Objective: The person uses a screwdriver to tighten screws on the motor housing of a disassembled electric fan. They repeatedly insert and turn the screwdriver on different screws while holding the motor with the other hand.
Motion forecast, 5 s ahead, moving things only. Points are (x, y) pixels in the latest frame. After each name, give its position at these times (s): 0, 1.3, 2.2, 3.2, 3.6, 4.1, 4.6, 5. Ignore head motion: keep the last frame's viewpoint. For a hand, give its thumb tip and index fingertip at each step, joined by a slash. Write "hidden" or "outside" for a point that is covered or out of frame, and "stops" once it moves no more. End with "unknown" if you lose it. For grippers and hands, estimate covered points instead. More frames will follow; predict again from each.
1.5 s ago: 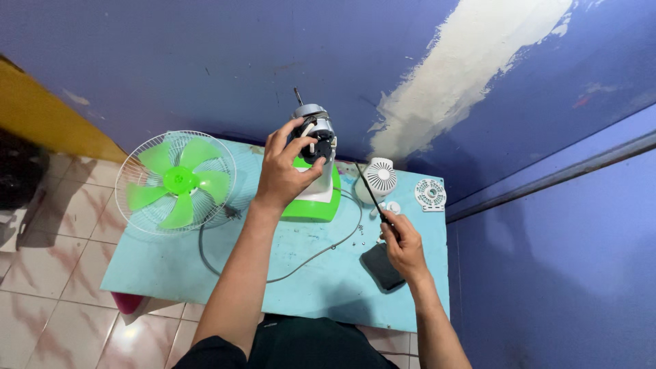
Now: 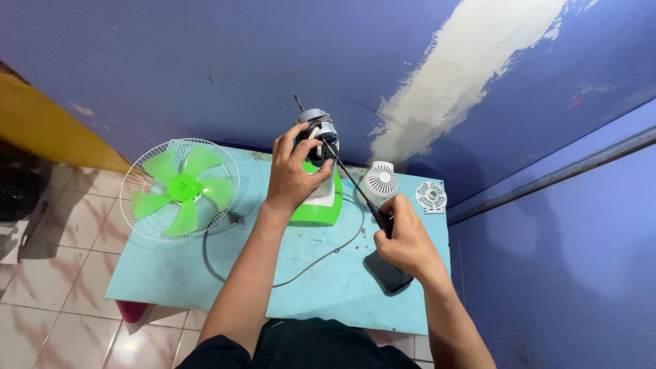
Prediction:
red-handled screwdriver: (367, 197) (367, 207) (364, 204) (371, 206) (380, 203) (387, 200) (399, 189) (403, 183)
left hand: (329, 164)/(319, 145) (326, 162)/(310, 121) (327, 163)/(310, 123) (379, 232)/(392, 219) (387, 223)/(398, 212) (386, 209)/(396, 187) (340, 162)/(327, 126) (340, 161)/(331, 133)
right hand: (382, 228)/(387, 211) (386, 254)/(401, 242) (382, 251)/(403, 246) (392, 255)/(409, 248) (414, 247)/(424, 238) (417, 244)/(430, 232) (441, 227)/(452, 218) (450, 220)/(461, 218)

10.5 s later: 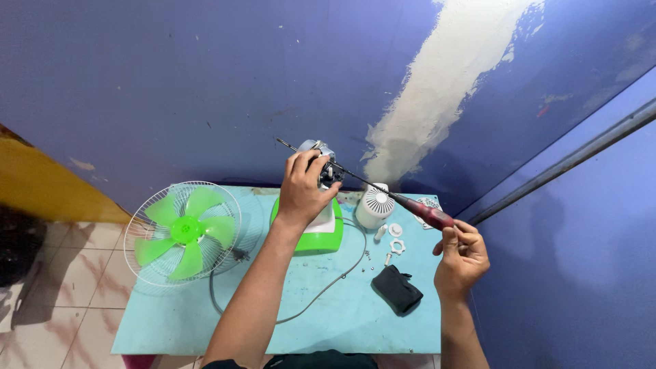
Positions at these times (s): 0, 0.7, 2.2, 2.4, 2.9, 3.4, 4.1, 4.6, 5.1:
red-handled screwdriver: (398, 197) (396, 199) (390, 200) (391, 200) (389, 201) (389, 200) (385, 205) (384, 208) (377, 209)
left hand: (338, 185)/(328, 158) (338, 185)/(328, 159) (338, 187)/(317, 145) (337, 187)/(316, 146) (336, 186)/(315, 147) (336, 188)/(316, 147) (334, 187)/(314, 144) (334, 189)/(314, 148) (333, 192)/(313, 151)
right hand: (448, 227)/(447, 235) (448, 228)/(448, 233) (431, 221)/(432, 216) (421, 230)/(436, 216) (420, 230)/(434, 219) (418, 225)/(429, 214) (408, 237)/(421, 215) (408, 233)/(414, 216) (403, 236)/(406, 218)

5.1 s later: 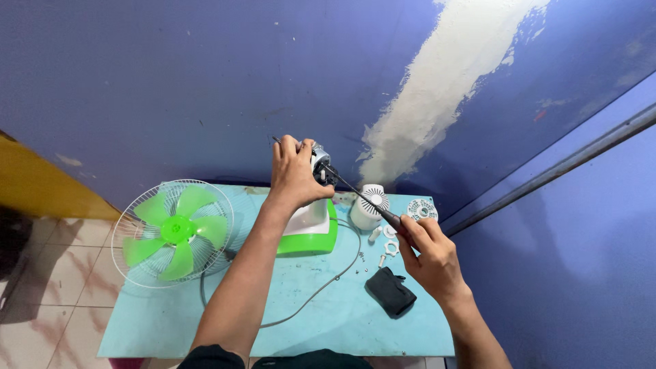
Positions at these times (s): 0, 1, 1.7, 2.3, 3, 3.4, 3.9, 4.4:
red-handled screwdriver: (375, 206) (379, 221) (375, 281) (381, 286) (387, 283) stops
small metal screw: hidden hidden hidden (351, 269) (358, 268) (362, 268) (368, 275) (336, 272)
left hand: (330, 189)/(310, 147) (323, 189)/(309, 141) (343, 282)/(340, 264) (335, 282)/(332, 273) (352, 275)/(356, 271) (361, 270)/(360, 268) (365, 276)/(358, 272) (334, 271)/(334, 264)
right hand: (400, 234)/(403, 216) (397, 248)/(398, 233) (397, 297)/(394, 285) (393, 291)/(387, 280) (397, 297)/(390, 276) (392, 288)/(391, 268) (369, 280)/(367, 274) (336, 279)/(335, 271)

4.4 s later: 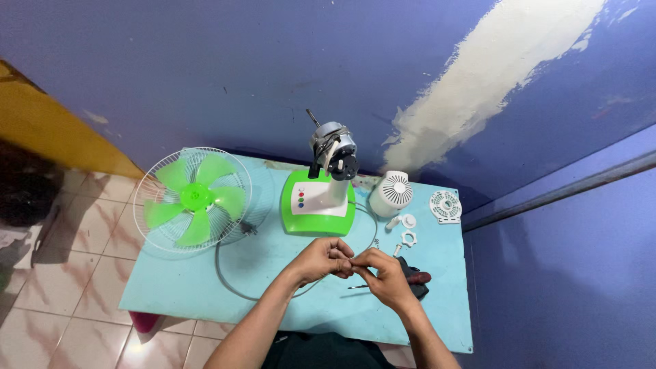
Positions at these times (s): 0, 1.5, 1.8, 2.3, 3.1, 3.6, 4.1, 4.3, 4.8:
fan motor on green and white stand: (334, 150) (334, 150) (334, 150) (334, 150) (334, 150) (334, 150) (356, 142) (357, 142) (351, 143)
small black wired capacitor: (314, 171) (386, 172) (382, 173) (381, 178) (376, 179) (378, 180) (387, 164) (376, 159) (364, 164)
small metal screw: (352, 263) (407, 189) (389, 173) hidden hidden hidden hidden hidden hidden
left hand: (350, 262)/(350, 254) (386, 178)/(382, 165) (385, 180)/(379, 163) (384, 188)/(380, 166) (377, 185)/(380, 171) (374, 188)/(372, 165) (377, 168)/(371, 150) (372, 171)/(367, 151) (362, 175)/(354, 155)
right hand: (351, 270)/(351, 263) (413, 194)/(414, 188) (394, 177)/(394, 171) (390, 179)/(387, 175) (375, 170)/(375, 168) (379, 166)/(377, 167) (392, 147)/(388, 147) (383, 149)/(379, 150) (367, 152)/(365, 153)

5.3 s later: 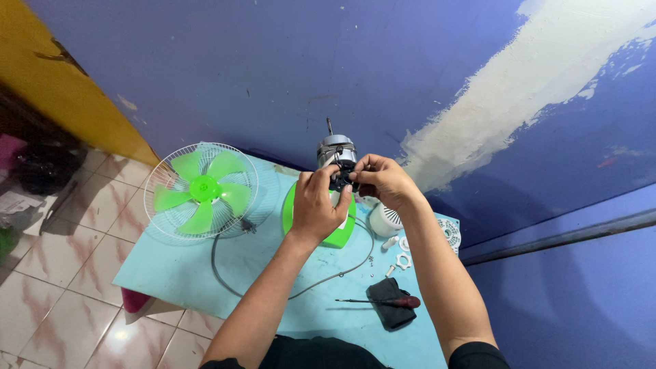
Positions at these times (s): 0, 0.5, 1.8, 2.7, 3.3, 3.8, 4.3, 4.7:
small black wired capacitor: (350, 183) (349, 186) (349, 188) (347, 193) (342, 199) (347, 202) stops
left hand: (347, 187)/(336, 169) (344, 185)/(346, 174) (335, 185)/(332, 179) (338, 189)/(336, 179) (336, 194)/(334, 186) (336, 203)/(335, 194) (335, 203)/(334, 194) (338, 208)/(333, 211)
right hand: (352, 175)/(357, 172) (352, 175)/(358, 173) (398, 297)/(409, 303) (363, 217)/(367, 203) (344, 196)/(342, 188) (343, 202)/(346, 190) stops

